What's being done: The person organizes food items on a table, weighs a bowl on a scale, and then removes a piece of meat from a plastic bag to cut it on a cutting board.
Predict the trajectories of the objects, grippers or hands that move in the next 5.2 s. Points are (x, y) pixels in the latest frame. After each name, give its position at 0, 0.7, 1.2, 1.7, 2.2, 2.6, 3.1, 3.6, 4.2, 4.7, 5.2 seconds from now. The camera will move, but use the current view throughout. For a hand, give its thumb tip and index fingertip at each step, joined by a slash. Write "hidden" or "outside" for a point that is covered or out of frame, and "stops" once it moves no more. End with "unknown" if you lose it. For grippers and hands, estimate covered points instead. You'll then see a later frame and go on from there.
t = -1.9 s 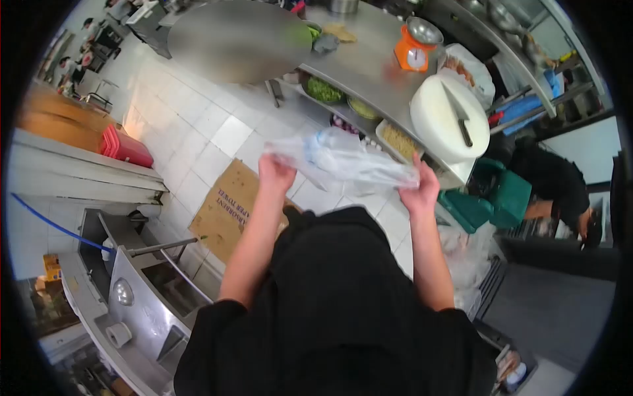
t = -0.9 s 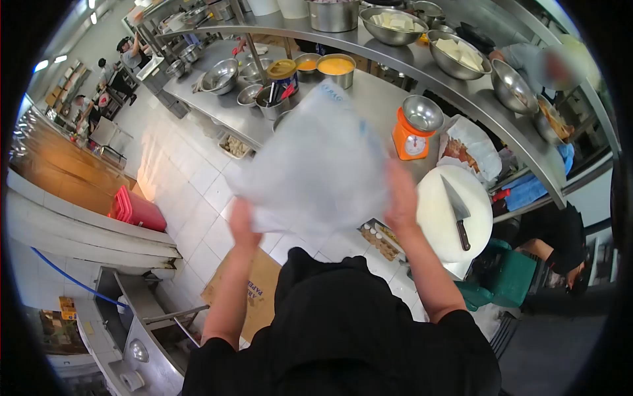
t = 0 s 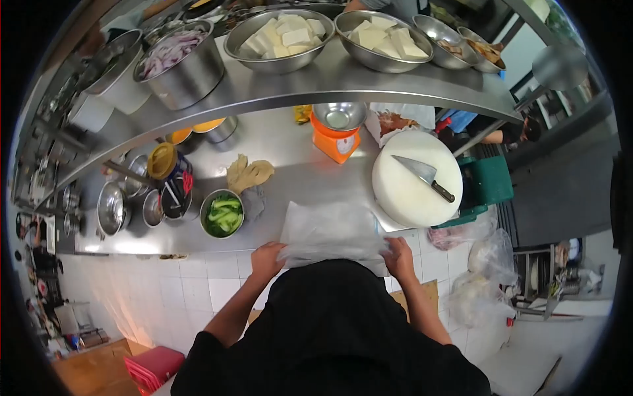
clear plastic bag: (332, 236) (336, 218) (356, 205) (324, 198) (329, 193) (324, 198) (327, 196) (343, 200) (422, 177) stops
black-handled kitchen knife: (424, 175) (424, 175) (424, 175) (424, 175) (424, 175) (424, 175) (424, 175) (423, 171) (454, 198) (458, 183) (458, 183)
left hand: (282, 255)/(286, 241) (273, 218)/(275, 215) (276, 224)/(278, 218) (277, 213)/(281, 189) (294, 198)/(295, 187) (293, 220)/(311, 188) (304, 214)/(314, 185) (308, 210)/(311, 189) (394, 106)/(388, 107) (408, 120)/(408, 112) (396, 104)/(389, 100)
right hand: (387, 246)/(388, 234) (405, 206)/(392, 209) (416, 207)/(407, 201) (360, 217)/(358, 197) (338, 212)/(339, 208) (342, 224)/(340, 188) (346, 216)/(348, 191) (429, 195)/(433, 179) (475, 221)/(474, 209) (477, 198)/(475, 190) (483, 193)/(478, 186)

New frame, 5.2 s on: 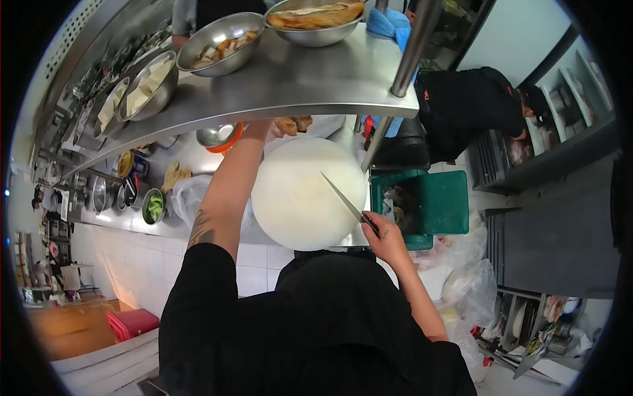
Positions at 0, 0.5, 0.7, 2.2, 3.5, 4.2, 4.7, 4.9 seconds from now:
slab of pork belly: hidden hidden hidden hidden hidden (285, 136) (287, 177) (285, 187)
right hand: (366, 225)/(366, 214) (361, 232)/(362, 219) (361, 233)/(363, 219) (367, 232)/(368, 219) (364, 235)/(367, 219) (371, 233)/(372, 219) (378, 234)/(375, 223) (379, 233)/(376, 222)

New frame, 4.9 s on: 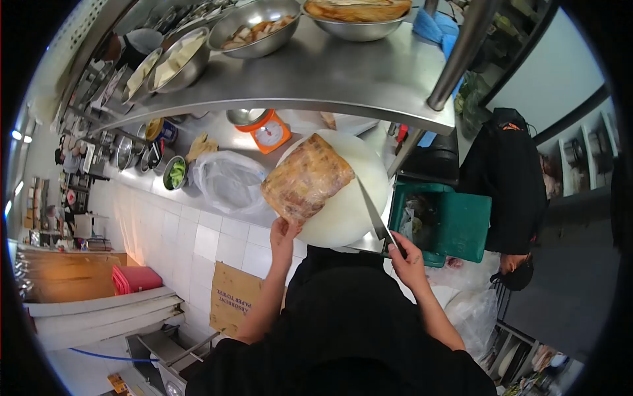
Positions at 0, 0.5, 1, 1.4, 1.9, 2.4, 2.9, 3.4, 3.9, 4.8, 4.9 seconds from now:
black-handled kitchen knife: (376, 217) (367, 218) (364, 236) (361, 229) (381, 242) (362, 251) (336, 170) (382, 202) (364, 210) (309, 197) (309, 196)
slab of pork belly: (307, 179) (312, 174) (321, 191) (320, 207) (314, 195) (319, 195) (314, 191) (322, 187) (323, 194) stops
left hand: (292, 217)/(288, 214) (289, 166)/(289, 156) (295, 210)/(285, 193) (294, 233)/(288, 230) (283, 198)/(283, 170) (299, 181)/(296, 167) (320, 239)/(324, 226) (296, 184)/(296, 171) (299, 199)/(294, 169) (284, 197)/(287, 184) (284, 197)/(287, 185)
right hand: (391, 245)/(391, 233) (372, 244)/(373, 234) (373, 259)/(369, 255) (373, 245)/(369, 244) (391, 270)/(392, 255) (381, 271)/(377, 262) (342, 181)/(343, 173) (389, 230)/(397, 212) (372, 241)/(380, 222) (327, 232)/(328, 206) (327, 232)/(328, 206)

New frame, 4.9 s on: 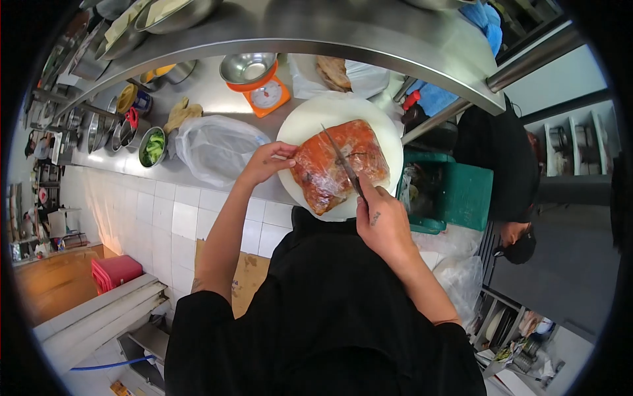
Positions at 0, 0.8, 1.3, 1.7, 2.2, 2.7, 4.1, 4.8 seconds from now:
black-handled kitchen knife: (342, 162) (342, 162) (343, 164) (346, 170) (337, 159) (330, 147) (351, 176) (372, 131)
slab of pork belly: (338, 165) (338, 165) (338, 165) (339, 165) (335, 159) (327, 157) (336, 155) (317, 167)
left hand: (294, 164)/(296, 150) (290, 161)/(294, 149) (291, 161)/(294, 149) (291, 161)/(294, 150) (334, 196)/(333, 171) (332, 194)/(328, 170) (330, 187)/(325, 166) (322, 165)/(317, 141)
right hand: (364, 203)/(365, 174) (363, 207)/(363, 174) (362, 210)/(363, 176) (362, 210)/(364, 179) (358, 188)/(359, 168) (348, 166)/(358, 164) (364, 195)/(375, 195) (393, 170)/(397, 167)

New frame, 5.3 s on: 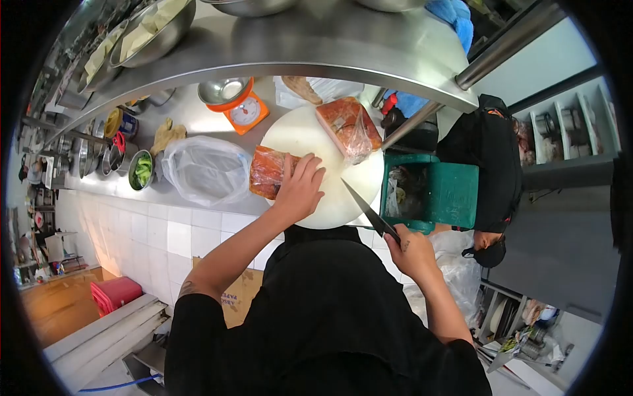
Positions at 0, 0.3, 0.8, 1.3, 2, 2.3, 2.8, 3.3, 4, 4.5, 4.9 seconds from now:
black-handled kitchen knife: (369, 211) (363, 199) (341, 167) (311, 187) (309, 189) (310, 190) (286, 164) (289, 168) (304, 176) (391, 202) (367, 201)
slab of pork belly: (279, 175) (279, 175) (302, 171) (303, 174) (304, 173) (304, 174) (298, 178) (298, 183) (294, 191) (279, 183) (279, 183)
small wrapped pork piece: hidden hidden hidden hidden hidden hidden hidden hidden (312, 158) (325, 158) (302, 127)
left hand: (323, 194)/(321, 186) (311, 208)/(317, 188) (299, 190)/(283, 154) (277, 179)/(271, 171) (283, 180)/(285, 168) (282, 180)/(286, 168) (294, 190)/(291, 176) (292, 190)/(289, 177) (293, 194)/(291, 182) (326, 181)/(325, 158) (296, 144)/(292, 121)
right hand: (387, 235)/(395, 232) (382, 222)/(389, 220) (363, 204)/(367, 191) (336, 217)/(339, 198) (331, 221)/(338, 202) (331, 220)/(338, 203) (310, 189)/(317, 182) (309, 189)/(320, 185) (322, 197)/(333, 193) (407, 229)/(414, 229) (384, 226)/(391, 223)

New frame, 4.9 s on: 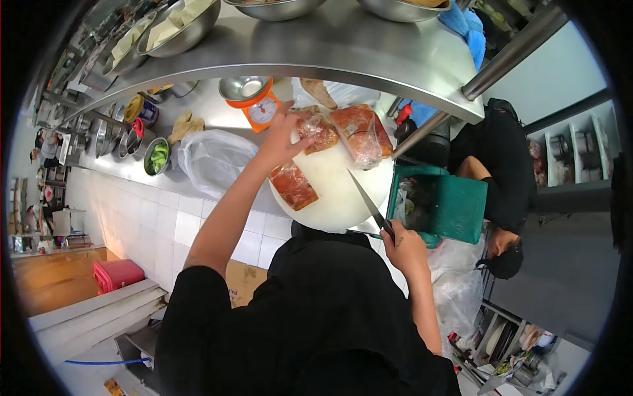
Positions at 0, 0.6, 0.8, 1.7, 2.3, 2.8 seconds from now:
black-handled kitchen knife: (372, 206) (371, 203) (370, 206) (371, 203) (382, 217) (388, 223)
slab of pork belly: (293, 185) (310, 184) (310, 184) (305, 180) stops
scrap of cling film: hidden (308, 181) (307, 179) (277, 174) (406, 178) hidden
left hand: (308, 145)/(306, 122) (311, 182)/(311, 169) (313, 187)/(313, 172) (273, 168)/(275, 171) (410, 174)/(408, 171) (430, 205)/(432, 195)

